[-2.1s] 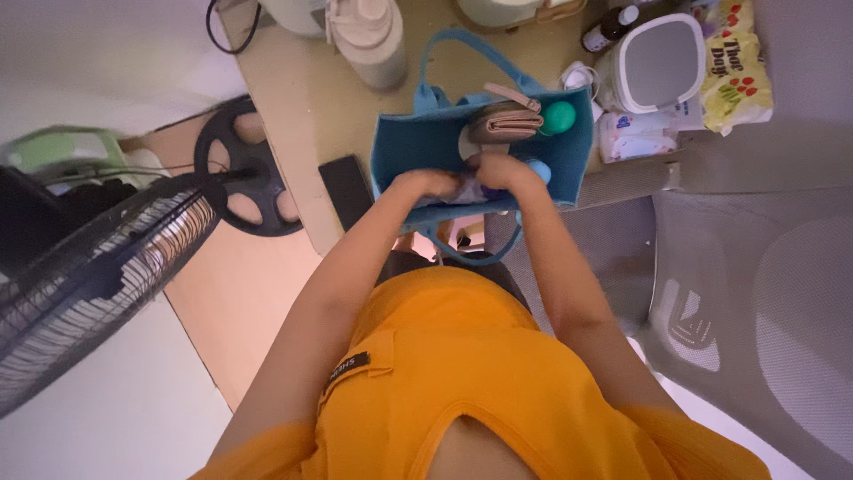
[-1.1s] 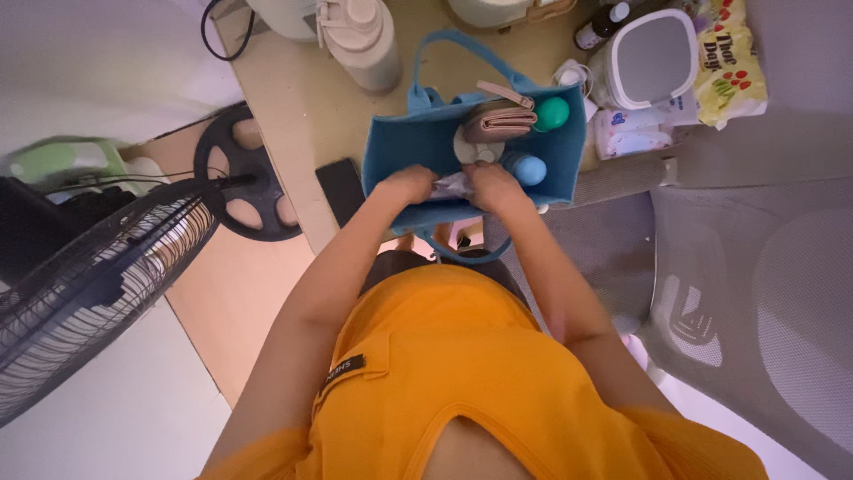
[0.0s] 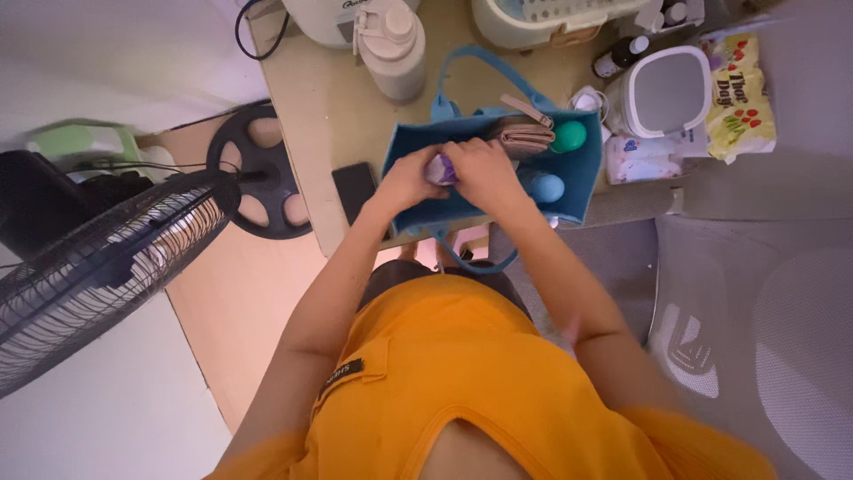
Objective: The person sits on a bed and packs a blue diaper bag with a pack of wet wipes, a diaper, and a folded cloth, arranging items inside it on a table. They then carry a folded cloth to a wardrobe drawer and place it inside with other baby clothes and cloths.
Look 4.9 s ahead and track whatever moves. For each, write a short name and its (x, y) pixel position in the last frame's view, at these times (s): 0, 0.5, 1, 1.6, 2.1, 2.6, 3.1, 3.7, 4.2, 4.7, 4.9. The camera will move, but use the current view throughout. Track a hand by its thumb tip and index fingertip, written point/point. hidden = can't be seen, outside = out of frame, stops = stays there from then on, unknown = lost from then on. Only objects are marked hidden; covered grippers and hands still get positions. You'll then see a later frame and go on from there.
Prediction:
purple wet wipes pack: (441, 169) (441, 167) (428, 145) (419, 130) (420, 134) (417, 134) (413, 141) (417, 142) (391, 161) stops
left hand: (442, 197)/(441, 152) (441, 183)/(433, 153) (407, 158)/(407, 125) (407, 151)/(387, 105) (399, 146)/(388, 106) (396, 149)/(388, 116) (392, 158)/(378, 99) (400, 160)/(383, 109) (449, 188)/(448, 163) (535, 241)/(554, 211) (569, 321)/(598, 305)
right hand: (454, 178)/(446, 154) (462, 183)/(455, 147) (450, 155)/(437, 127) (448, 143)/(441, 115) (434, 197)/(431, 192) (409, 192)/(411, 179) (408, 196)/(402, 175) (416, 199)/(410, 169) (457, 182)/(448, 165) (669, 291)/(637, 244) (670, 418)/(654, 362)

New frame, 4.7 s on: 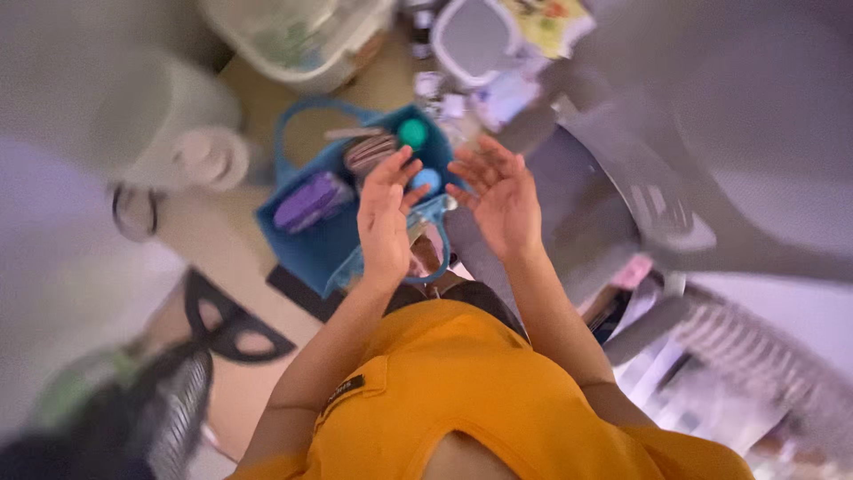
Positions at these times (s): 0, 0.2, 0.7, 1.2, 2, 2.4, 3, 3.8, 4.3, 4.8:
left hand: (397, 188)/(398, 158) (450, 228)/(474, 203) (601, 458)/(623, 445) outside outside outside outside outside outside outside
right hand: (523, 158)/(483, 141) (592, 253)/(557, 220) outside outside outside outside outside outside outside outside

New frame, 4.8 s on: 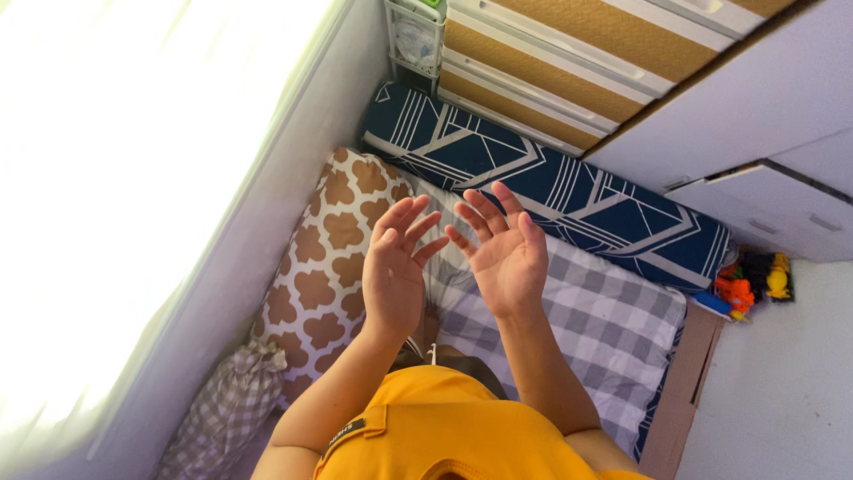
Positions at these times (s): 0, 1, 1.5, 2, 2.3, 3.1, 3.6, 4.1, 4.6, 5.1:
white printed diaper: hidden hidden hidden hidden hidden (401, 87) (401, 87) (401, 87) (392, 85) (382, 95)
left hand: (391, 235)/(409, 202) (401, 114)/(409, 101) (368, 112)/(374, 102) (368, 86)/(377, 80) (369, 101)/(377, 94) (373, 121)/(383, 115) (382, 121)/(389, 117) (385, 106)/(391, 100) (393, 100)/(394, 95) (377, 119)/(386, 116)
right hand: (526, 216)/(497, 188) (475, 96)/(456, 86) (431, 88)/(416, 80) (423, 80)/(408, 73) (427, 93)/(413, 85) (419, 110)/(409, 102) (414, 113)/(408, 105) (401, 101)/(406, 88) (398, 100)/(399, 92) (383, 132)/(381, 126)

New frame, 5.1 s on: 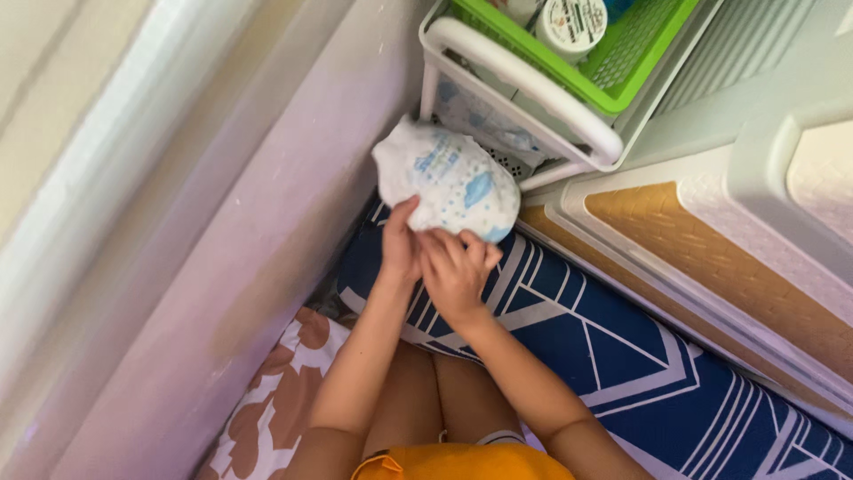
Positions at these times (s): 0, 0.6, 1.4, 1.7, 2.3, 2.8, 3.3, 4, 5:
white printed diaper: (448, 180) (421, 250) (419, 256) (413, 263) (413, 263) (413, 263) hidden hidden hidden
white printed diaper: hidden (492, 124) (492, 124) (492, 124) (484, 120) (467, 186) (427, 221) (433, 251) (433, 251)
white printed diaper: hidden hidden hidden hidden hidden (496, 125) (496, 125) (496, 125) (477, 185)
left hand: (414, 197)/(433, 182) (403, 265)/(376, 240) (423, 251)/(406, 223) (431, 246)/(410, 217) (428, 245)/(406, 219) (411, 217)/(416, 194) (429, 239)/(419, 208) (453, 165)/(469, 132) (425, 209)/(435, 196)
right hand: (426, 246)/(424, 234) (425, 272)/(425, 247) (448, 231)/(465, 202) (483, 162)/(506, 123) (500, 121)/(506, 114) (442, 233)/(440, 230) (425, 264)/(430, 235) (488, 171)/(506, 143) (468, 225)/(467, 215)

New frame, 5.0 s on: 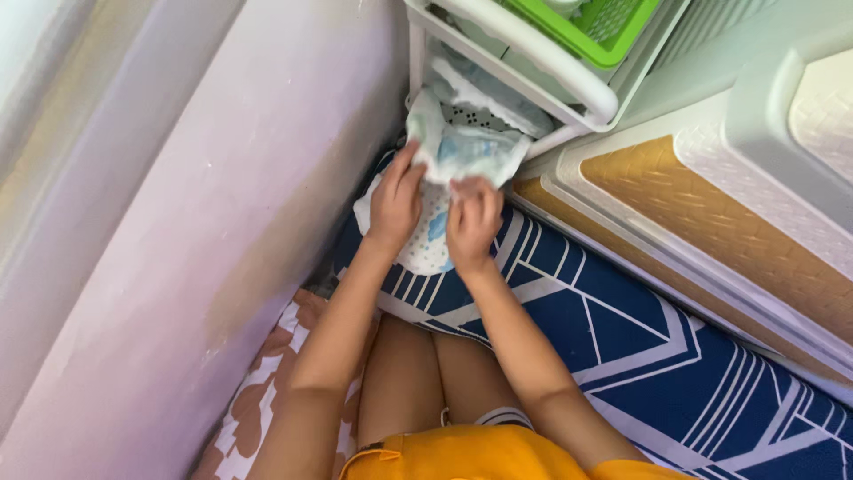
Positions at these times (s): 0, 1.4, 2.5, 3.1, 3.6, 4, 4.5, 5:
white printed diaper: (462, 149) (427, 228) hidden hidden hidden hidden hidden hidden
white printed diaper: (486, 91) (481, 110) (422, 210) (426, 217) (426, 217) (426, 217) hidden hidden
white printed diaper: hidden hidden (473, 90) (473, 90) (473, 105) (473, 117) (426, 199) (431, 217)
left hand: (412, 179)/(422, 165) (449, 141)/(461, 112) (387, 262)/(395, 244) (459, 144)/(463, 116) (468, 80)/(468, 50) (446, 132)/(456, 109) (391, 239)/(401, 229) (471, 99)/(474, 63)
right hand: (456, 194)/(455, 183) (489, 152)/(499, 127) (413, 263)/(415, 254) (468, 151)/(475, 129) (493, 104)/(509, 83) (474, 136)/(473, 111) (412, 249)/(405, 231) (494, 106)/(519, 80)

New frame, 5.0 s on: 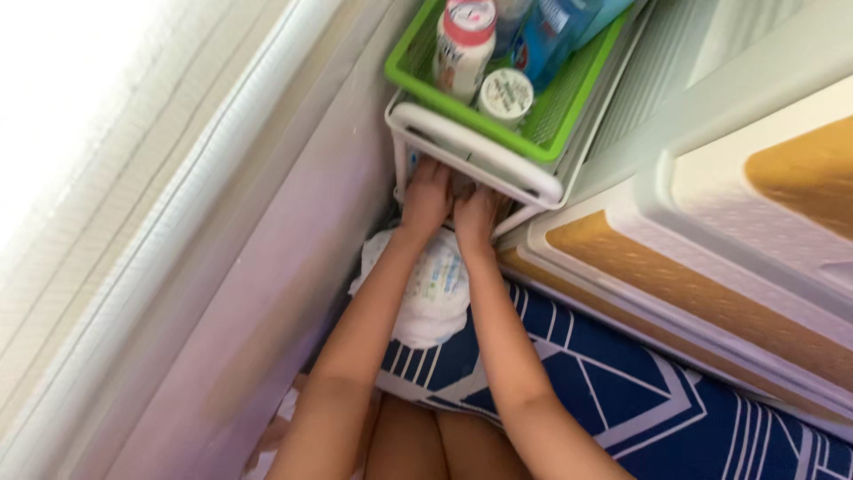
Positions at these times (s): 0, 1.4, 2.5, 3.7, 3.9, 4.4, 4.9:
white printed diaper: hidden (408, 278) (411, 303) outside outside hidden hidden
left hand: (449, 181)/(448, 152) (410, 316)/(365, 305) (405, 311)/(379, 301) outside outside unknown
right hand: (470, 184)/(488, 163) (422, 256)/(436, 226) (412, 303)/(430, 254) outside outside unknown

